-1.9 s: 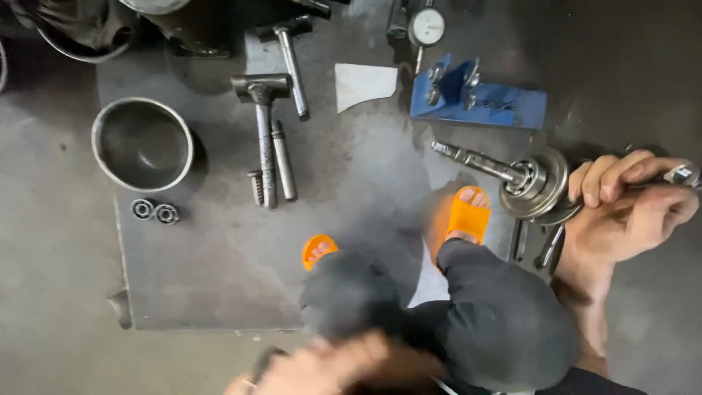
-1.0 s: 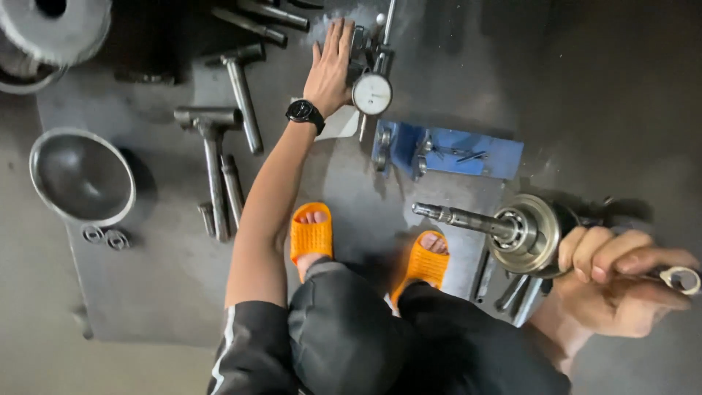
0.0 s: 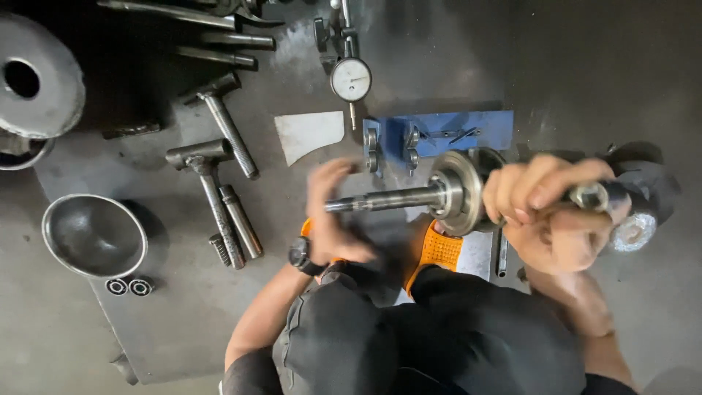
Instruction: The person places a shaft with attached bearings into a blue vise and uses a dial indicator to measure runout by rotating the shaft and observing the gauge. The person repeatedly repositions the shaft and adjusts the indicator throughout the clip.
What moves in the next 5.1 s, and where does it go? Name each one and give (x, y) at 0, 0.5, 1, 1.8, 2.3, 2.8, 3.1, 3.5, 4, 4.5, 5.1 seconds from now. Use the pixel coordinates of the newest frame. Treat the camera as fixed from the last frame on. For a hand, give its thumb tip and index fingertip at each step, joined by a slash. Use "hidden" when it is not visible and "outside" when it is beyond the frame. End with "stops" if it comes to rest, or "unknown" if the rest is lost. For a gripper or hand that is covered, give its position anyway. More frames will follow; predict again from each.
steel crankshaft with bearings and connecting rod: (465, 193) (333, 205) (314, 216) (320, 242) (326, 246) (336, 244) (342, 242) (354, 240) (410, 209) (404, 166) (397, 156)
blue vise stand with rollers: (437, 136) (437, 136) (437, 136) (438, 141) (448, 146) (445, 148) (443, 149) (450, 170) stops
left hand: (366, 237)/(350, 163) (281, 183)/(333, 178) (259, 198)/(302, 189) (264, 221)/(319, 222) (280, 222)/(337, 224) (284, 228)/(339, 225) (295, 230)/(346, 224) (315, 228)/(359, 220) (376, 205)/(420, 179) (366, 177)/(367, 167) (363, 163)/(365, 168)
right hand: (591, 202)/(541, 207) (438, 127)/(446, 112) (464, 123)/(489, 115) (476, 138)/(496, 125) (419, 163)/(425, 115) (418, 163)/(419, 118) (422, 164)/(422, 119) (451, 136)/(458, 97) (486, 216)/(455, 195) (437, 148)/(424, 143) (425, 141)/(410, 142)

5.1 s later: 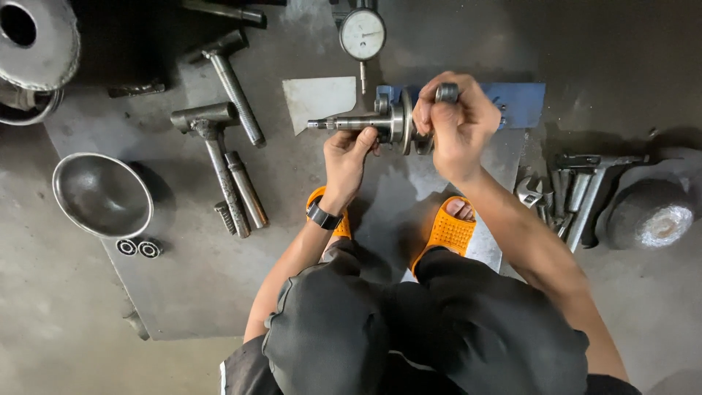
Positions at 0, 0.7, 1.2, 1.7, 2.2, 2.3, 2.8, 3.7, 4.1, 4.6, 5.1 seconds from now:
blue vise stand with rollers: (483, 106) (478, 103) (476, 102) (473, 105) (470, 106) (469, 106) (469, 104) (472, 104) (461, 105) stops
left hand: (372, 128)/(374, 134) (375, 123)/(374, 131) (374, 124)/(375, 132) (374, 123)/(376, 133) (364, 138)/(358, 121) (358, 148)/(352, 136) (374, 172)/(370, 160) (373, 171)/(371, 162) stops
right hand: (440, 98)/(424, 101) (420, 119)/(432, 86) (408, 116)/(416, 97) (407, 122)/(417, 99) (415, 123)/(416, 95) (414, 122)/(417, 94) (410, 122)/(414, 92) (418, 122)/(418, 89) (501, 78)/(476, 113) (470, 117)/(469, 136) (472, 113)/(479, 141)

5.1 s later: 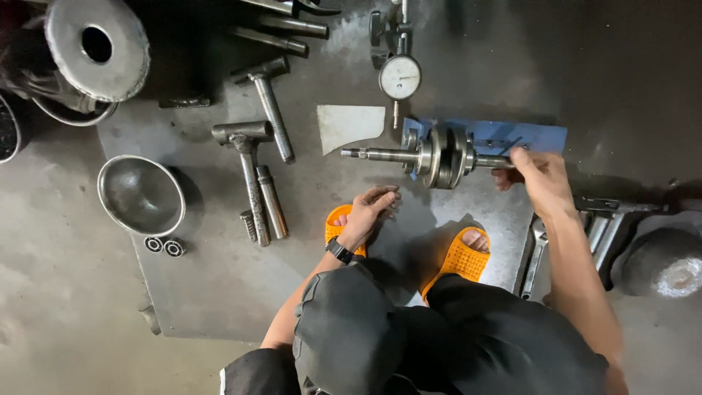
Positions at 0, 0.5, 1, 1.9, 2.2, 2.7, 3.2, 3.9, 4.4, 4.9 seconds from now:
left hand: (395, 192)/(396, 187) (391, 194)/(397, 188) (388, 193)/(396, 188) (386, 192)/(394, 187) (386, 191)/(394, 188) (385, 192)/(393, 187) (384, 193)/(393, 187) (384, 192)/(393, 188) (385, 191)/(394, 188) (380, 193)/(382, 192)
right hand: (499, 152)/(504, 178) (508, 158)/(497, 157) (505, 170)/(502, 149) (501, 168)/(500, 161) (503, 172)/(499, 149) (495, 181)/(500, 147) (499, 172)/(501, 156) (496, 182)/(502, 145) (497, 174)/(501, 156) (499, 162)/(509, 138)

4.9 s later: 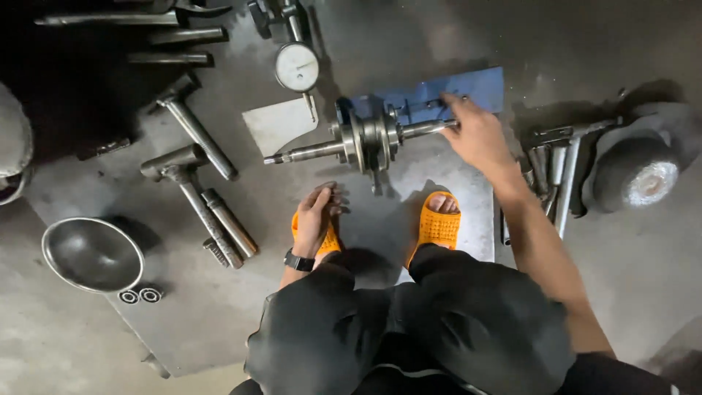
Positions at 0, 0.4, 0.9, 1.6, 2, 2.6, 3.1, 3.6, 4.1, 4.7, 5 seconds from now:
blue vise stand with rollers: (423, 104) (423, 104) (419, 109) (419, 108) (405, 108) (411, 104) (416, 105) (399, 106) stops
dial indicator on magnetic base: (296, 66) (296, 66) (296, 66) (296, 66) (296, 66) (296, 66) (296, 66) (296, 66) (305, 75) (260, 107) (255, 106)
left hand: (331, 189)/(335, 186) (327, 197)/(333, 192) (318, 204)/(324, 201) (292, 208)/(303, 203) (274, 191)/(282, 190) (220, 80)/(219, 63) (265, 60)/(281, 69) (309, 65)/(251, 19) (283, 62)/(260, 8) (261, 84)/(223, 29) (242, 96)/(221, 32)
right hand: (439, 126)/(441, 99) (452, 134)/(456, 128) (427, 104)/(428, 101) (416, 140)/(426, 138) (410, 128)/(419, 137) (412, 117)/(422, 120) (415, 115)/(426, 122) (439, 109)/(439, 114) (451, 103)/(445, 113) (427, 127)/(430, 123) (424, 124)/(428, 120)

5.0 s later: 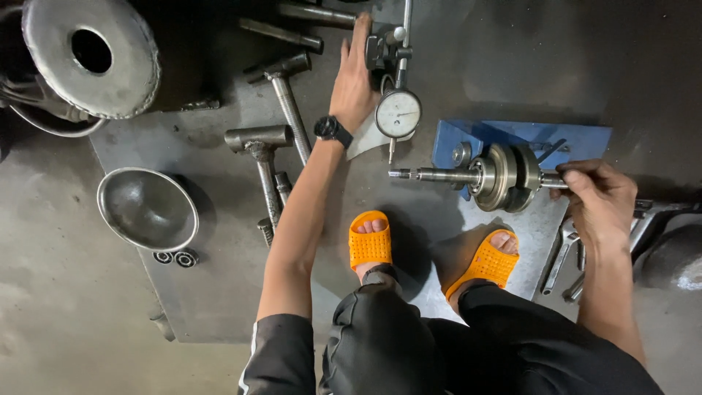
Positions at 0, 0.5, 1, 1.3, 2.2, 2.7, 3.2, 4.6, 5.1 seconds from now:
left hand: (354, 88)/(367, 20) (368, 83)/(369, 92) (399, 62)/(407, 75) (404, 52)/(405, 76) (403, 53)/(406, 76) (361, 75)/(375, 69) (389, 82)/(349, 43) (386, 65)/(374, 21) (390, 66)/(373, 23)
right hand: (566, 176)/(566, 171) (601, 162)/(574, 168) (571, 170)/(558, 170) (572, 171)/(560, 169) (571, 169)/(558, 168) (575, 164)/(587, 168) (576, 166)/(590, 167) (568, 165)/(576, 171) (556, 175)/(560, 175)

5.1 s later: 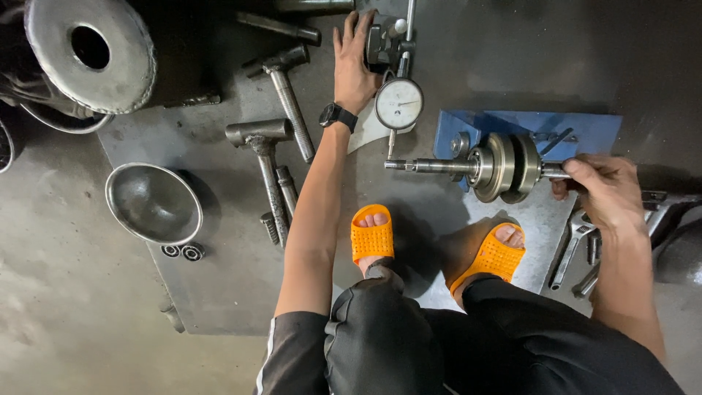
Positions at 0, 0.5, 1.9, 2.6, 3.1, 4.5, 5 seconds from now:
left hand: (391, 57)/(373, 13) (391, 61)/(372, 14) (390, 58)/(372, 13) (392, 166)/(388, 161) (411, 224)/(411, 217) (411, 222)/(412, 214) (422, 205)/(420, 186)
right hand: (563, 166)/(568, 166) (562, 183)/(562, 161) (569, 168)/(573, 172) (568, 177)/(563, 172) (579, 173)/(576, 171) (581, 161)/(564, 174) (568, 170)/(562, 180)

